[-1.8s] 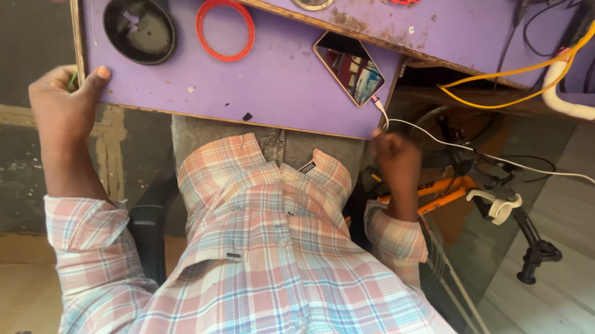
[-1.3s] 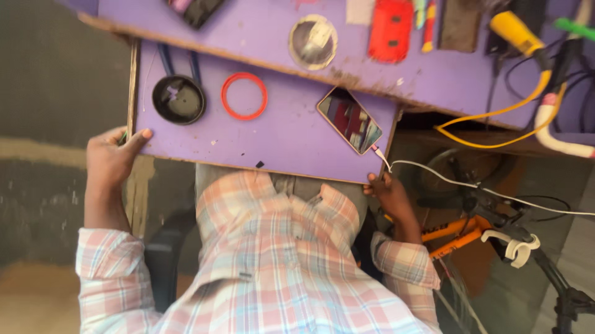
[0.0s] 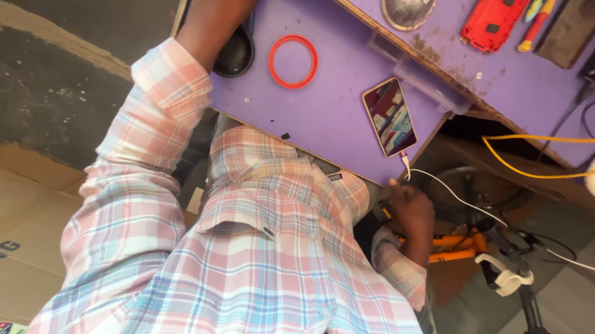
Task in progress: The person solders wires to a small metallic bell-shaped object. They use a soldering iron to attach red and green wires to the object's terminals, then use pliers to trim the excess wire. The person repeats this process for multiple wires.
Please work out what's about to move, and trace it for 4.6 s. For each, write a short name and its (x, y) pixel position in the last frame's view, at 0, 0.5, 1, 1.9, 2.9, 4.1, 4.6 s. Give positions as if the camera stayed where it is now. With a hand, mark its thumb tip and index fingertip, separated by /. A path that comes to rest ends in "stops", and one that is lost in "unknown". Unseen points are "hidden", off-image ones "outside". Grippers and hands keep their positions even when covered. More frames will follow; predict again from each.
red-handled cutting pliers: hidden hidden (234, 32) (363, 124) (379, 133) (372, 133) (370, 132)
right hand: (390, 182)/(393, 195) (369, 158)/(373, 162) (345, 149)/(350, 145) (351, 132)/(381, 92) (368, 146)/(365, 106) (348, 156)/(362, 108) (347, 150)/(356, 114)

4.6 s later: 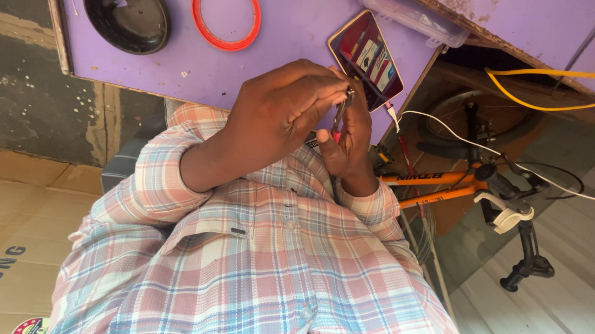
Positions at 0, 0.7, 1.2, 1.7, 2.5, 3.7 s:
red-handled cutting pliers: (341, 114) (340, 115) (327, 139) (309, 97) outside outside
left hand: (338, 102)/(341, 85) (336, 102)/(340, 85) (324, 84)/(339, 76) (225, 56)/(236, 62) (246, 61)/(252, 48) unknown
right hand: (320, 133)/(328, 78) (322, 130)/(326, 99) (333, 114)/(321, 82) (299, 96)/(303, 74) outside outside

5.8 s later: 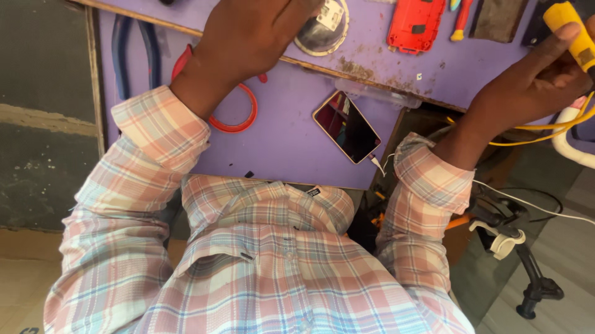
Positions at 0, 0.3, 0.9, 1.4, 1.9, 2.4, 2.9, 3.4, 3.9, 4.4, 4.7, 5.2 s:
yellow soldering iron: (572, 32) (571, 20) (505, 133) (430, 125) (400, 109) (394, 108) (388, 109) (378, 109) (383, 110) (384, 107) (381, 106) (389, 106)
right hand: (566, 36)/(590, 26) (586, 32)/(559, 44) (518, 142)/(519, 126) (424, 137)/(442, 114) (386, 112)/(406, 92) (375, 111)/(396, 95) (364, 109)/(388, 93) (349, 109)/(373, 91) (355, 111)/(382, 95) (356, 110)/(384, 95) (353, 109)/(380, 93) (362, 108)/(389, 92)

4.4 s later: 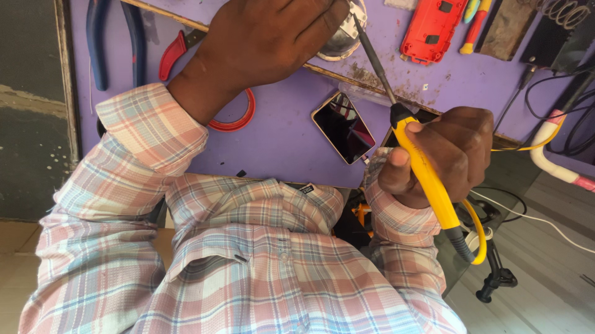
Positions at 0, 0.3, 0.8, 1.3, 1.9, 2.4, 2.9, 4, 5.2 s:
yellow soldering iron: (416, 150) (414, 148) (423, 150) (420, 151) (416, 150) (420, 150) (416, 150) (520, 186) (518, 203)
right hand: (389, 153)/(414, 133) (386, 151)/(410, 131) (397, 152)/(419, 131) (396, 152)/(419, 130) (390, 151)/(414, 129) (397, 151)/(419, 131) (392, 151)/(417, 129) (521, 191)/(537, 169) (535, 207)/(543, 190)

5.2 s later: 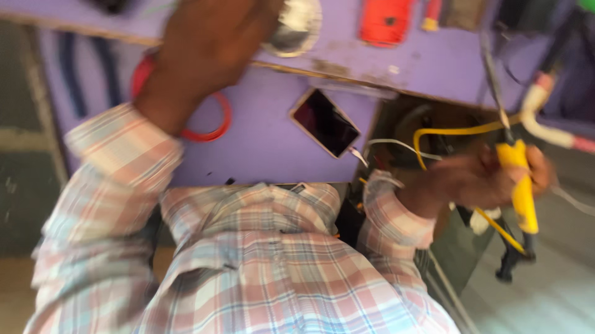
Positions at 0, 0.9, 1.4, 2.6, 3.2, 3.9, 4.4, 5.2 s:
purple pull-out tray: (237, 125) (237, 125) (237, 125) (247, 123) (219, 101) (262, 87) (346, 103) (346, 103)
yellow soldering iron: (516, 172) hidden hidden hidden (559, 41) hidden hidden hidden
left hand: (261, 20)/outside (272, 21)/outside (278, 11)/outside (248, 178)/(245, 160) (240, 161)/(247, 153) (247, 118)/(253, 104) unknown

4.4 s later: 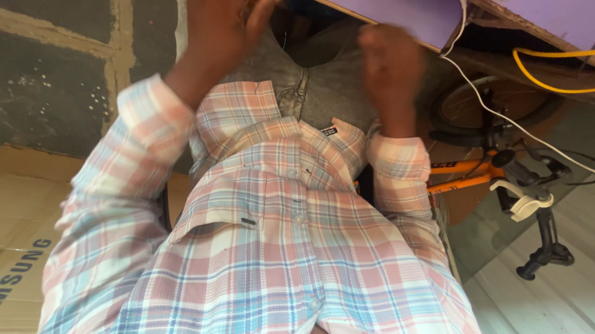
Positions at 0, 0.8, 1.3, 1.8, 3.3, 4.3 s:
purple pull-out tray: (400, 17) (400, 17) outside outside outside outside
right hand: (367, 33)/(370, 29) (317, 46)/(330, 22) outside (323, 31)/outside outside outside

